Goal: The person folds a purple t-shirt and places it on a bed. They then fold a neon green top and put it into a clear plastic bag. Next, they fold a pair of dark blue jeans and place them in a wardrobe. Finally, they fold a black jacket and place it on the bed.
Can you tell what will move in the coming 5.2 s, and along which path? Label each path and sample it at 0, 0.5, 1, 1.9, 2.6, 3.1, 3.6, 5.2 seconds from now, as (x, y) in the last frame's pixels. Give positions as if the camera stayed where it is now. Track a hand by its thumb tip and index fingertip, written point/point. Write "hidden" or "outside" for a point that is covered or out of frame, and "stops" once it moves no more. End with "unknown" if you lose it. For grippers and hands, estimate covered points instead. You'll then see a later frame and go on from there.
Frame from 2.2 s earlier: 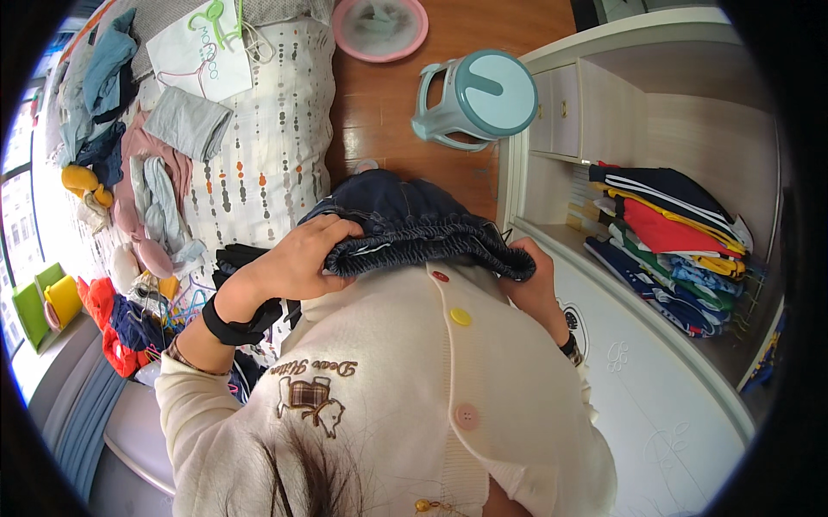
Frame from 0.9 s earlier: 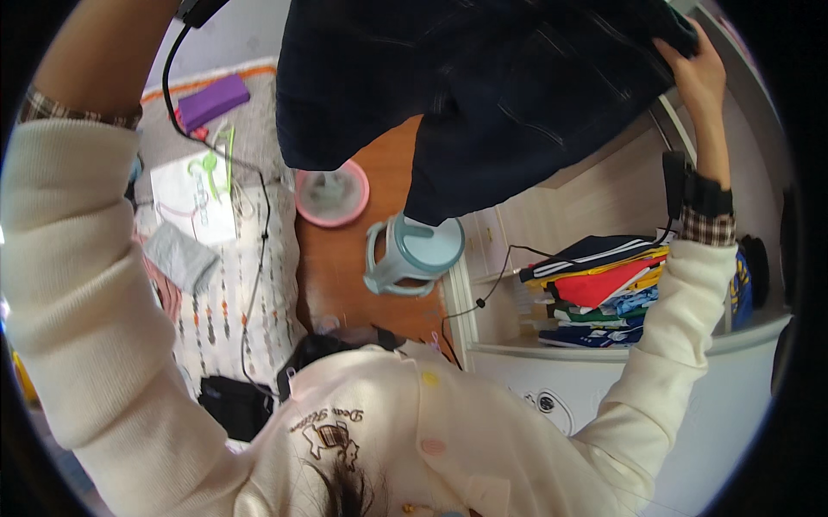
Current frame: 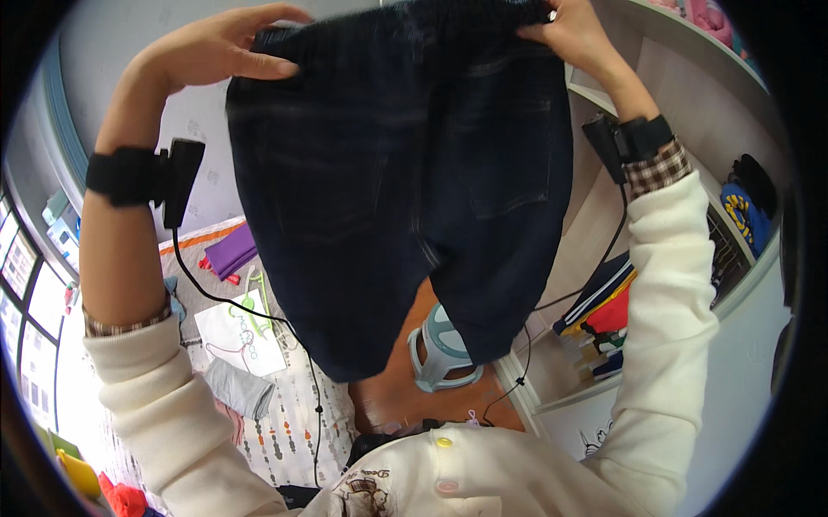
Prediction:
dark blue jeans: (408, 174) (420, 282) (414, 283) (350, 218) (395, 244) (410, 221) (426, 198) (421, 239)
left hand: (300, 69)/(308, 14) (422, 172)/(424, 170) (420, 183)/(401, 102) (336, 41)/(327, 7) unknown
right hand: (511, 29)/(502, 7) (425, 116)/(441, 136) (475, 189)/(456, 162) (459, 192)/(471, 136) (513, 90)/(519, 72) unknown

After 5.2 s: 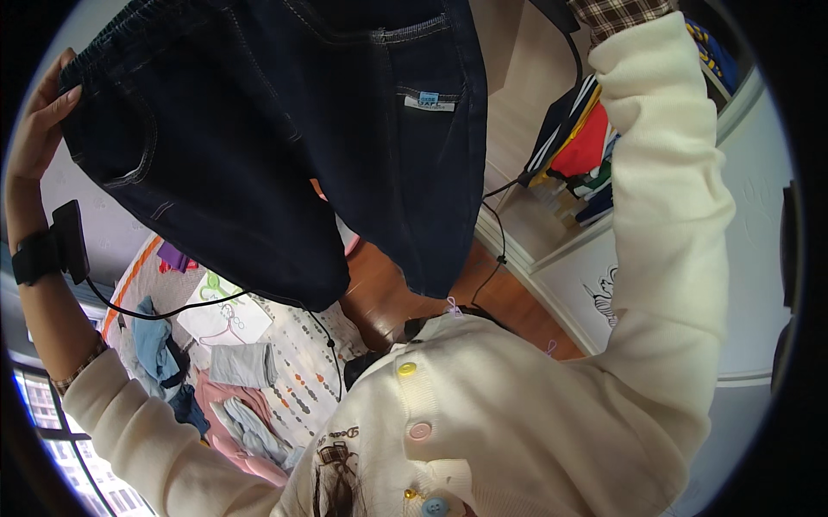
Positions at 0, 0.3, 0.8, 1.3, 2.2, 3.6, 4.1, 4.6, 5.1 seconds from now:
dark blue jeans: (298, 136) (301, 142) (321, 125) (363, 177) (440, 258) (199, 203) (131, 260) (142, 281) (142, 281)
navy pants with red and white stripes: (177, 360) (177, 360) (177, 360) (177, 360) (177, 360) (177, 360) (177, 360) (178, 365) (158, 356)
light blue garment: (155, 343) (155, 343) (155, 343) (155, 343) (155, 343) (155, 343) (155, 343) (155, 343) (147, 313)
clear plastic bag: hidden hidden hidden hidden (129, 363) (129, 363) (129, 363) (129, 363) (126, 334)
left hand: (82, 90)/(84, 69) (93, 92)/(99, 65) (248, 48)/(228, 47) (272, 152)/(247, 94) (452, 322)/(462, 309) (142, 197)/(139, 197) (143, 300)/(139, 308) (173, 366)/(185, 373) (172, 309)/(170, 316)
right hand: outside outside (302, 26)/(314, 7) (325, 100)/(320, 59) (443, 182)/(427, 174) (337, 177)/(337, 178) (281, 245)/(280, 245) (272, 259)/(273, 258) (264, 274)/(265, 275)

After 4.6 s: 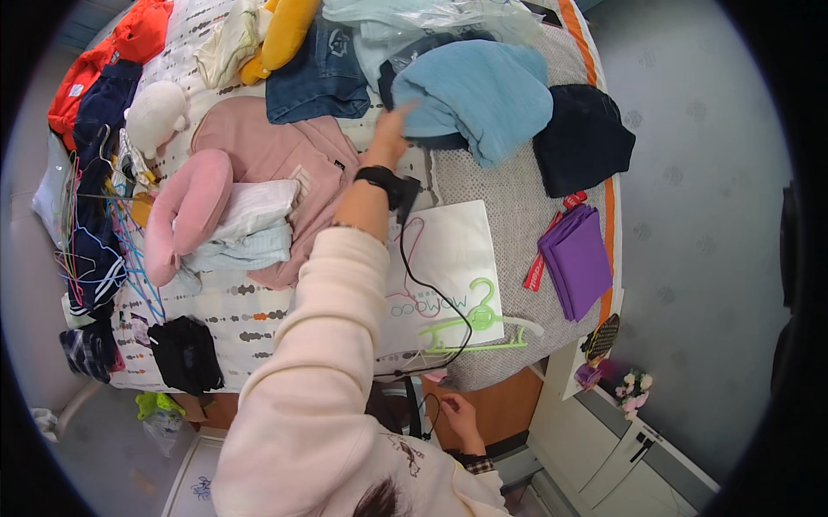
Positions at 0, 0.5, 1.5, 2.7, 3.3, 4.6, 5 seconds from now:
navy pants with red and white stripes: (411, 119) (449, 105) (494, 287) outside outside hidden outside
light blue garment: (479, 94) (540, 139) (477, 145) stops
clear plastic bag: (472, 22) (544, 88) (404, 137) (404, 137) (404, 137) hidden hidden
left hand: (418, 100)/(398, 104) (507, 214)/(500, 190) (523, 443)/(556, 423) outside outside unknown
right hand: (441, 403)/(442, 398) (434, 383)/(434, 377) (587, 316)/(573, 305) outside/(518, 504) outside unknown

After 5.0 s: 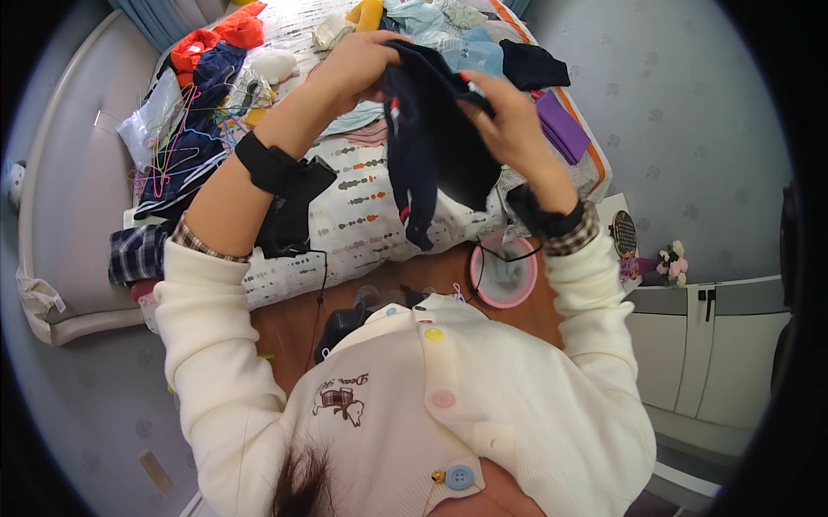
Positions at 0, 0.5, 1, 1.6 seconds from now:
navy pants with red and white stripes: (433, 136) (410, 143) (499, 110) (514, 99)
left hand: (399, 62)/(414, 52) (424, 63)/(430, 51) (380, 173)/(374, 155) (391, 158)/(379, 152)
right hand: (460, 101)/(458, 71) (432, 155)/(465, 113) (579, 41)/(588, 22) (696, 61)/(684, 39)

